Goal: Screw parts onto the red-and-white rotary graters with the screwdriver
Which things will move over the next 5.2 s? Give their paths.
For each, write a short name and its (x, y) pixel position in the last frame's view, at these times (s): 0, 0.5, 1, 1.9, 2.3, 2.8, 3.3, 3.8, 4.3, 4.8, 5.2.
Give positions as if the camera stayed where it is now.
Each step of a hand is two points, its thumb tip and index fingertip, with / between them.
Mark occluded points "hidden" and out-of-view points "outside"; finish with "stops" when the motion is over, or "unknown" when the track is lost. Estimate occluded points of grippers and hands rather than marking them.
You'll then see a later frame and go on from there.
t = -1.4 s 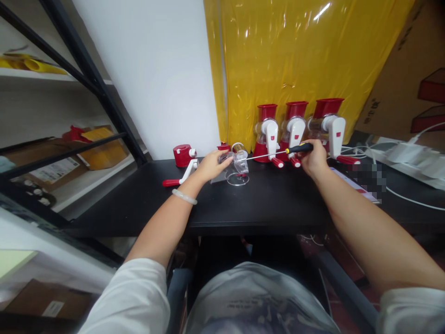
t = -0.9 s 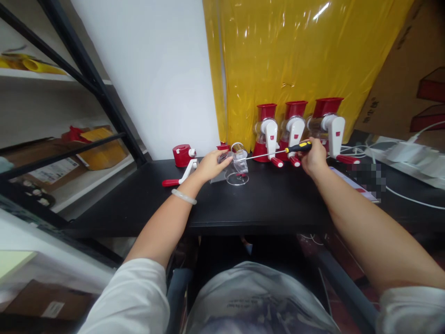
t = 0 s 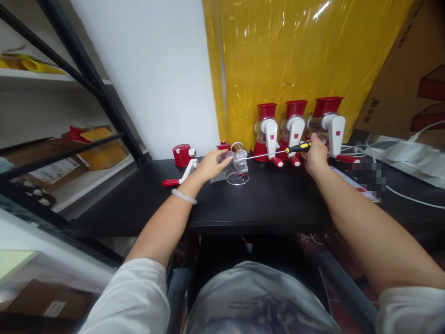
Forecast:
right hand: (312, 130)/(311, 142) (312, 131)/(308, 143) (310, 129)/(309, 141) (309, 128)/(309, 141) (309, 131)/(307, 141) (306, 129)/(307, 138) (303, 132)/(306, 140) (307, 135)/(308, 141) (306, 136)/(309, 140) (309, 130)/(309, 141) (311, 130)/(308, 141)

